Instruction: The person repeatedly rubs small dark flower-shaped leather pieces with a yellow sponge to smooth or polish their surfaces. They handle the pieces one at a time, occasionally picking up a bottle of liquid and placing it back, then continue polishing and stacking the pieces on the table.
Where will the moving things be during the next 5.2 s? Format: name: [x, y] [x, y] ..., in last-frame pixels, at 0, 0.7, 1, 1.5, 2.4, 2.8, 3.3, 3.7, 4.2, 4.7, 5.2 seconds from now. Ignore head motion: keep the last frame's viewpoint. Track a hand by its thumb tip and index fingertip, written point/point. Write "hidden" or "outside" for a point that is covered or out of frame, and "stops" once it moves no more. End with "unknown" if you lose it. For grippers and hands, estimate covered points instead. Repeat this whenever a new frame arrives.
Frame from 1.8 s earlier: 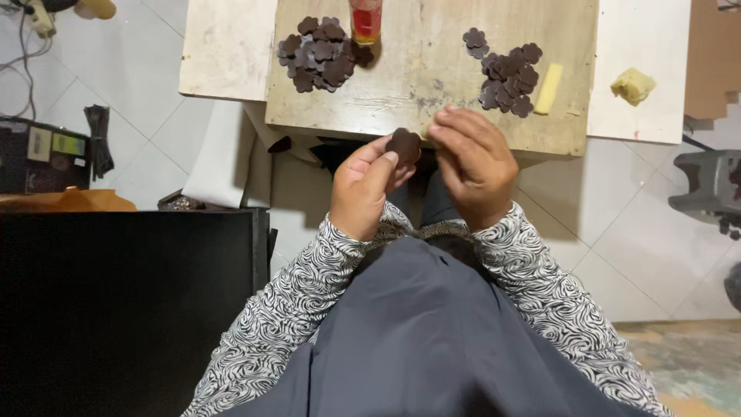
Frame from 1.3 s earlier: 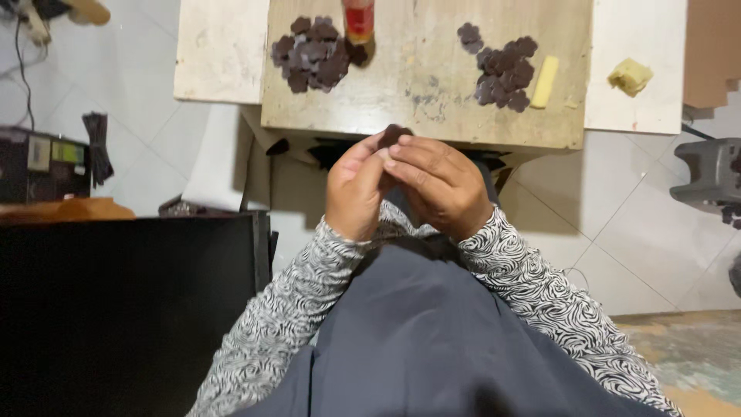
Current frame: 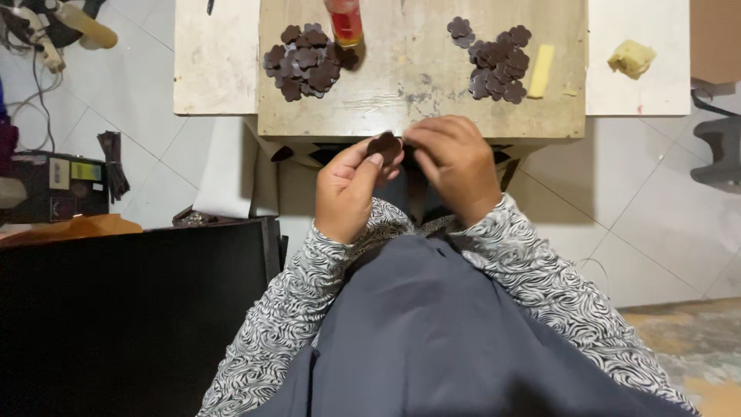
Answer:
dark brown leather flower piece: [384, 148] [386, 148] [387, 148] [380, 136] [393, 163] [386, 150] [378, 148] [377, 148] [385, 150] [384, 158] [384, 149]
left hand: [376, 156]/[389, 135] [388, 165]/[404, 139] [384, 161]/[403, 145] [362, 140]/[379, 143] [382, 160]/[397, 142] [371, 153]/[390, 139] [353, 156]/[372, 150] [353, 158]/[374, 150] [384, 162]/[390, 139] [391, 165]/[399, 141] [387, 168]/[399, 142]
right hand: [414, 146]/[406, 127] [396, 162]/[385, 147] [416, 158]/[410, 138] [386, 183]/[381, 165] [404, 159]/[393, 139] [408, 156]/[403, 137] [402, 165]/[397, 152] [411, 158]/[403, 141] [412, 154]/[407, 134] [404, 160]/[396, 142] [399, 165]/[387, 148]

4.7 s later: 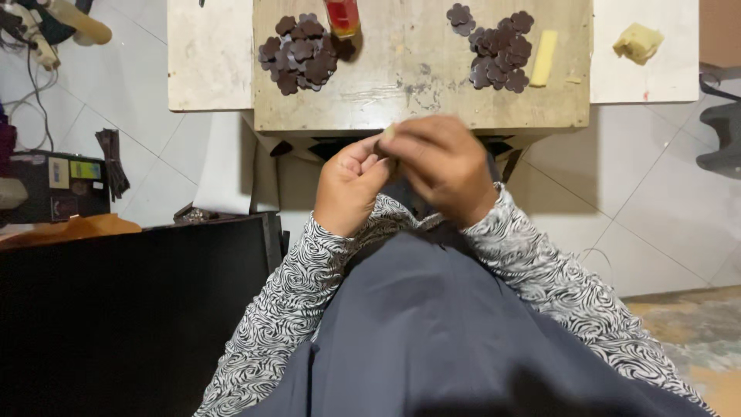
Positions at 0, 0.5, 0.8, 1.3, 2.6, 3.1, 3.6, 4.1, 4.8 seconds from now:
small yellow sponge piece: [389, 132] [386, 140] [385, 144] [419, 126] hidden [389, 135] [404, 124] [386, 136] [390, 146]
left hand: [389, 158]/[396, 133] [385, 161]/[397, 134] [370, 150]/[391, 136] [360, 137]/[374, 126] [381, 154]/[385, 125] [370, 151]/[365, 121] [372, 154]/[371, 125] [384, 152]/[389, 128] [375, 149]/[383, 126]
right hand: [402, 153]/[392, 135] [396, 158]/[384, 141] [396, 166]/[392, 147] [426, 137]/[422, 112] [392, 161]/[379, 144] [400, 151]/[395, 134] [413, 142]/[404, 125] [402, 149]/[395, 133] [402, 158]/[393, 148]

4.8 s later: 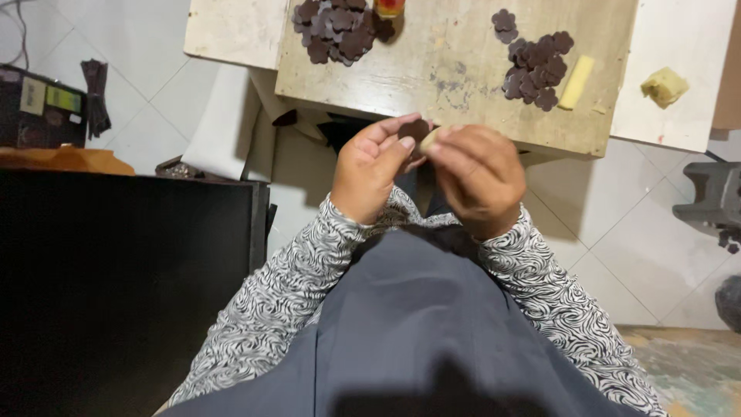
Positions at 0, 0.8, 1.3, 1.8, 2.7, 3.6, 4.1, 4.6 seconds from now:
dark brown leather flower piece: [415, 136] [407, 147] [415, 144] [419, 150] [417, 149] [362, 75] hidden hidden
small yellow sponge piece: [431, 140] [439, 147] [438, 149] hidden hidden [444, 171] [448, 163] [456, 157]
left hand: [405, 140]/[417, 118] [409, 149]/[414, 125] [419, 152]/[431, 136] [414, 154]/[427, 139] [410, 161]/[424, 142] [355, 72]/[364, 69] [401, 123]/[378, 85] [463, 91]/[446, 49]
right hand: [438, 154]/[435, 143] [452, 157]/[446, 134] [448, 144]/[442, 127] [441, 140]/[435, 120] [448, 139]/[443, 120] [446, 168]/[442, 154] [449, 159]/[443, 146] [460, 154]/[454, 143]

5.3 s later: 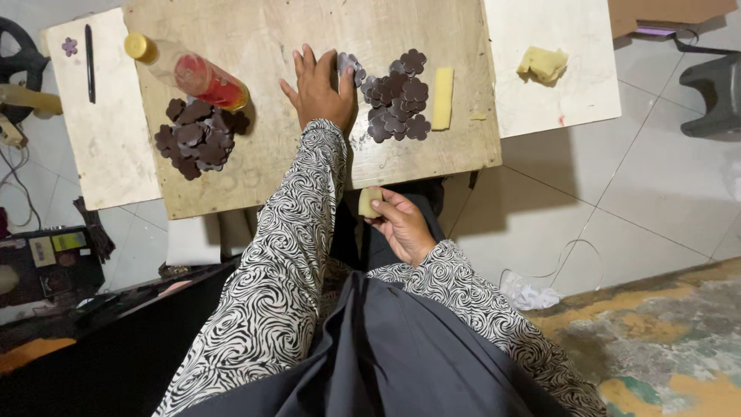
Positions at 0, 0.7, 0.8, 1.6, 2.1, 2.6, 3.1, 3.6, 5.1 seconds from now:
small yellow sponge piece: [369, 203] [374, 200] [375, 203] hidden hidden hidden [250, 259] [239, 265] [274, 242]
dark brown leather flower piece: [347, 64] [326, 130] [320, 145] hidden hidden [222, 275] [237, 268] [232, 275] [220, 275]
left hand: [350, 66]/[332, 50] [323, 119]/[317, 115] [322, 141]/[319, 131] [238, 266]/[242, 228] [259, 274]/[269, 235] [246, 260]/[268, 240] [255, 256]/[277, 239] [256, 259]/[276, 238] [220, 248]/[254, 237]
right hand: [375, 200]/[366, 189] [376, 190]/[374, 186] [377, 192]/[378, 188] [217, 290]/[174, 294] [246, 291]/[216, 291] [265, 258]/[245, 261] [263, 255]/[243, 257] [268, 274]/[243, 283] [296, 246]/[272, 237]

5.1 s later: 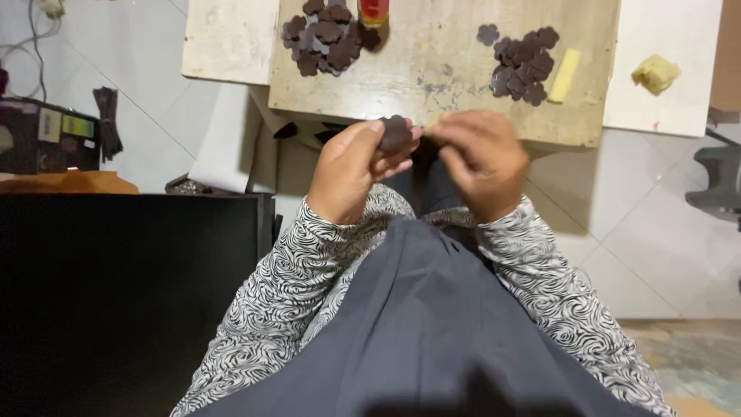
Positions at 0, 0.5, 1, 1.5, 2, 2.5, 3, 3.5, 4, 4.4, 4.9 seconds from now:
dark brown leather flower piece: [395, 134] [414, 137] [410, 143] [402, 135] [407, 132] [411, 139] [408, 137] [403, 130] [402, 138] [403, 138] [410, 146]
left hand: [374, 123]/[404, 125] [409, 148]/[421, 134] [398, 146]/[412, 126] [385, 136]/[402, 125] [397, 141]/[401, 109] [400, 148]/[410, 121] [400, 146]/[412, 122] [395, 141]/[406, 120] [389, 143]/[399, 119] [389, 142]/[399, 120] [397, 152]/[409, 135]
right hand: [444, 143]/[438, 122] [437, 140]/[435, 124] [431, 135]/[427, 113] [453, 142]/[453, 118] [449, 138]/[449, 108] [445, 136]/[441, 114] [440, 142]/[438, 126] [418, 162]/[413, 147] [426, 144]/[425, 133] [432, 137]/[431, 126] [433, 142]/[428, 121]

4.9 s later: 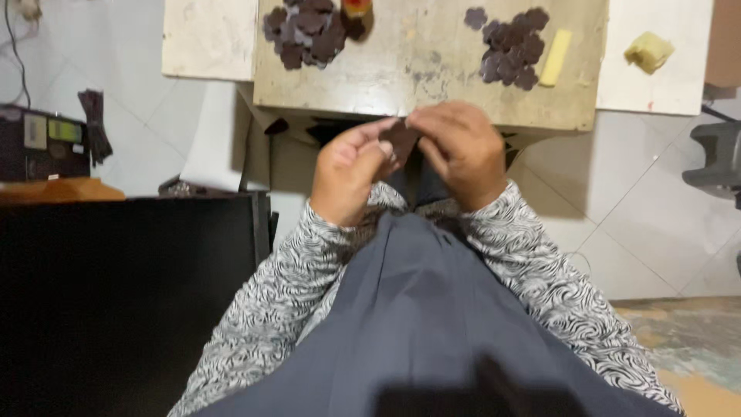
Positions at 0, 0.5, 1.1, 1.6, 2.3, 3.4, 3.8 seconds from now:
small yellow sponge piece: hidden [442, 115] [418, 139] [393, 125] [410, 118] [393, 135] [395, 130]
dark brown leather flower piece: [398, 138] [398, 141] [393, 131] [396, 138] [398, 147] [382, 138] [381, 132]
left hand: [385, 145]/[396, 127] [383, 143]/[388, 121] [395, 142]/[403, 106] [394, 150]/[407, 127] [395, 158]/[411, 139] [368, 139]/[397, 127] [371, 126]/[402, 118]
right hand: [420, 133]/[414, 112] [452, 114]/[443, 95] [428, 138]/[420, 120] [400, 152]/[392, 137] [425, 127]/[418, 110] [407, 156]/[403, 141] [408, 149]/[401, 136]

